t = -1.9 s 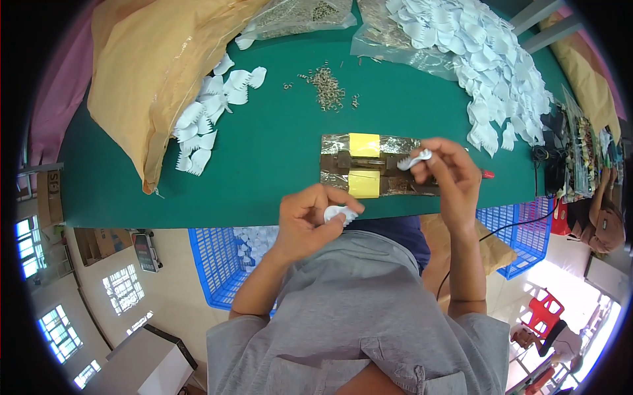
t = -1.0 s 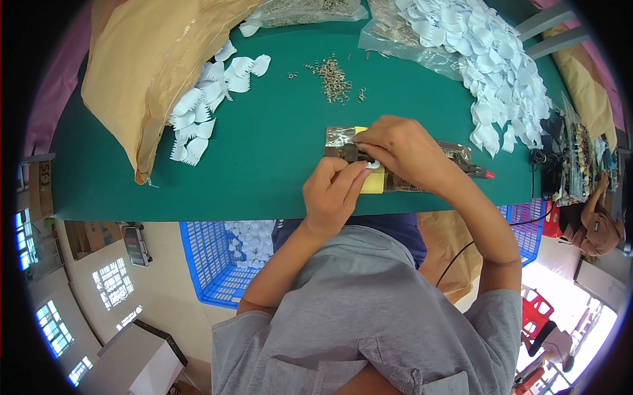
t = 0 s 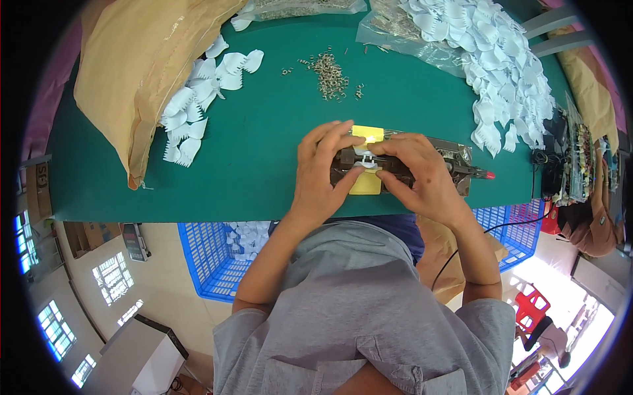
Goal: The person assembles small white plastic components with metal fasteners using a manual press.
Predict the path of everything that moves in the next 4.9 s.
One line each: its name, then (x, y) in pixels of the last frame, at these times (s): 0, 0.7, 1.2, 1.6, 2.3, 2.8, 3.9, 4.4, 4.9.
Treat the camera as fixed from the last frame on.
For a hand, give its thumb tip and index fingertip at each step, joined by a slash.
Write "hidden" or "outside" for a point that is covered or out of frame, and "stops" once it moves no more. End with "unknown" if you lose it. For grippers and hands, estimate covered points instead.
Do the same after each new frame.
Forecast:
left hand: (357, 168)/(348, 125) (361, 167)/(354, 114) (356, 173)/(352, 123) (361, 169)/(359, 141) (365, 166)/(361, 140) (368, 171)/(366, 143) (367, 173)/(365, 131) (365, 173)/(367, 153) (366, 173)/(350, 168)
right hand: (383, 167)/(379, 151) (407, 128)/(406, 120) (463, 108)/(462, 104) (458, 122)/(457, 114) (384, 64)/(391, 63) (384, 66)/(389, 68) (386, 166)/(387, 157) (372, 124)/(367, 117) (339, 140)/(348, 127)

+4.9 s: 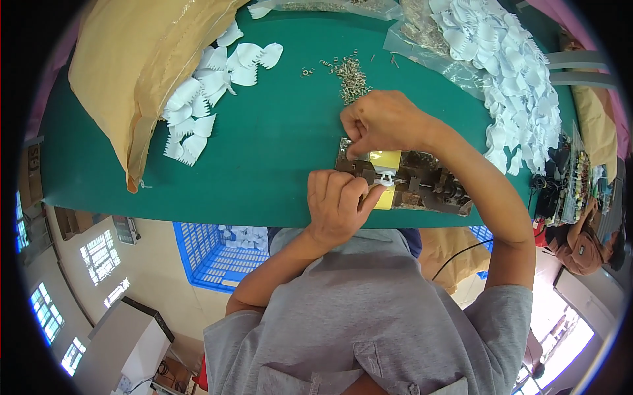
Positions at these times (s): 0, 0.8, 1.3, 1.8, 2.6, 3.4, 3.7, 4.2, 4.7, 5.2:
white plastic hair-claw half: (387, 173) (389, 173) (388, 173) (384, 170) (383, 171) (381, 169) (377, 169) (375, 168) (380, 168) (382, 169)
small metal spring: hidden hidden (381, 106) (387, 98) (407, 111) (405, 142) (387, 172) stops
left hand: (378, 187)/(366, 185) (381, 188)/(360, 204) (380, 187)/(389, 157) (378, 186)/(385, 155) (378, 185)/(384, 158) (377, 185)/(380, 157) (378, 184)/(379, 151) (378, 185)/(377, 148) (385, 184)/(383, 163) (383, 183)/(378, 168)
right hand: (353, 150)/(364, 137) (371, 113)/(371, 105) (386, 109)/(386, 100) (394, 102)/(396, 98) (416, 113)/(414, 109) (412, 142)/(410, 140) (396, 173)/(397, 169) (391, 179)/(396, 175) (391, 178)/(399, 176) (397, 181)/(400, 172)

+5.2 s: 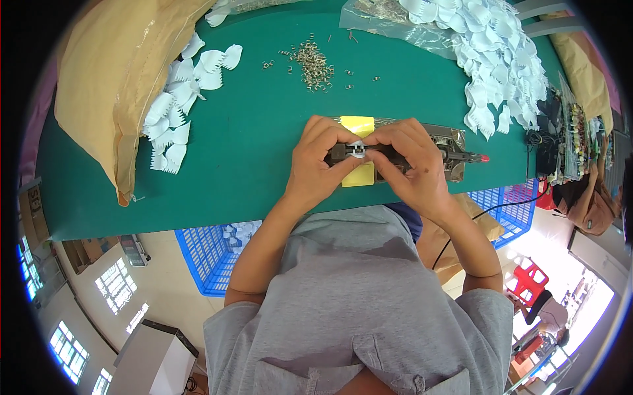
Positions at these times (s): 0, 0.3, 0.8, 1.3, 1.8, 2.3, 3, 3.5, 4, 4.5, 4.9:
white plastic hair-claw half: (357, 144) (353, 142) (377, 77) (350, 141) stops
small metal spring: hidden hidden hidden hidden hidden hidden hidden (371, 124) (358, 148) stops
left hand: (363, 158)/(353, 144) (364, 157)/(341, 125) (363, 159)/(343, 119) (365, 161)/(342, 113) (357, 160)/(342, 118) (358, 158)/(345, 117) stops
right hand: (373, 153)/(374, 143) (363, 147)/(362, 141) (386, 91)/(389, 89) (362, 143)/(363, 141) (383, 91)/(383, 89) (374, 87)/(373, 81) (385, 92)/(383, 85) (377, 123)/(374, 122) (369, 151)/(371, 148) (367, 152)/(373, 149) (362, 144)/(372, 127)

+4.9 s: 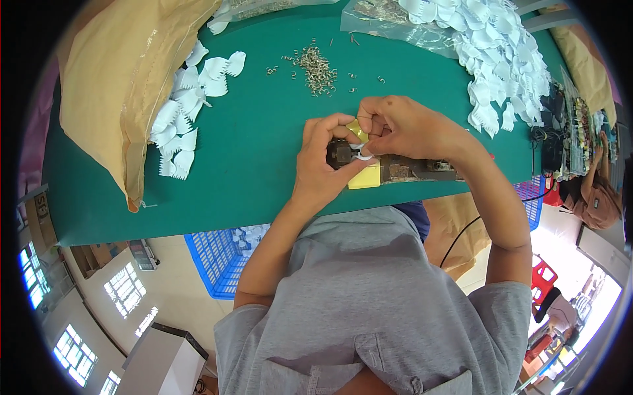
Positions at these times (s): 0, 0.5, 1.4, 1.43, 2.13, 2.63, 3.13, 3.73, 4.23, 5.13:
white plastic hair-claw half: (364, 157) (359, 159) (337, 168) (318, 176) hidden hidden hidden hidden hidden hidden
white plastic hair-claw half: (357, 147) (359, 151) (336, 158) (316, 164) hidden hidden hidden hidden hidden hidden
small metal spring: (363, 150) (360, 155) (339, 162) (320, 169) hidden hidden hidden hidden hidden hidden
left hand: (367, 162)/(350, 119) (362, 161)/(357, 150) (351, 171)/(337, 159) (328, 180)/(312, 170) (298, 173)/(297, 148) (500, 164)/(504, 159) (494, 165)/(503, 158) (502, 116)/(518, 94) (499, 130)/(512, 111) (510, 179)/(504, 171)
right hand: (365, 147)/(375, 130) (478, 135)/(470, 140) (495, 132)/(481, 134) (496, 133)/(482, 134) (538, 169)/(531, 162) (472, 201)/(465, 201) (376, 156)/(373, 155) (378, 132)/(377, 129) (371, 141)/(369, 138) (478, 184)/(476, 184)

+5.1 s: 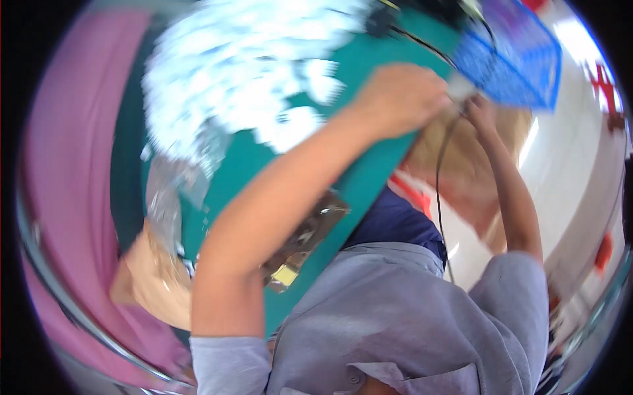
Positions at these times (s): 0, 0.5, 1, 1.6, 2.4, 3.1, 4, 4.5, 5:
white plastic hair-claw half: hidden hidden (226, 248) (248, 272) (268, 256) (267, 287) (278, 271) (277, 269) (275, 266)
white plastic hair-claw half: hidden hidden (245, 228) (291, 147) (239, 213) (236, 276) (239, 295) (241, 294) (244, 292)
left hand: (432, 102)/(420, 99) (248, 253)/(242, 244) (251, 261)/(221, 261) (253, 272)/(247, 271) (271, 264)/(262, 256) (270, 290)/(262, 287) (281, 275)/(273, 273) (282, 276)/(272, 269) (284, 266)/(244, 258)
right hand: (456, 95)/(457, 95) (346, 95)/(333, 67) (234, 249)/(221, 239) (303, 128)/(297, 109) (261, 166)/(265, 164) (265, 238)/(262, 233) (255, 262)/(256, 257) (268, 263)/(264, 259) (273, 268)/(265, 268)

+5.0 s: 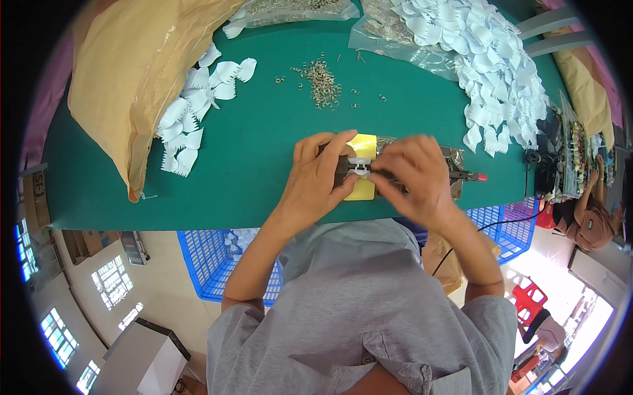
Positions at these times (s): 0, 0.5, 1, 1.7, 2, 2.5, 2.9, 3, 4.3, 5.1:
small metal spring: (382, 98) (384, 101) (387, 104) (381, 157) (387, 163) (387, 145) (369, 158) (364, 160) (361, 169) (365, 168)
left hand: (349, 178)/(352, 130) (355, 179)/(355, 137) (357, 180)/(352, 135) (361, 181)/(355, 139) (359, 181)/(353, 140) (360, 181)/(353, 140) (361, 179)/(356, 157) (361, 180)/(356, 159) (366, 180)/(358, 161) (365, 175)/(357, 164)
right hand: (378, 173)/(379, 165) (401, 104)/(402, 95) (390, 107)/(393, 103) (391, 159)/(389, 150) (399, 159)/(395, 149) (411, 134)/(402, 128) (380, 158)/(377, 156) (377, 160)/(376, 156) (369, 169)/(376, 161) (389, 142)/(392, 141)

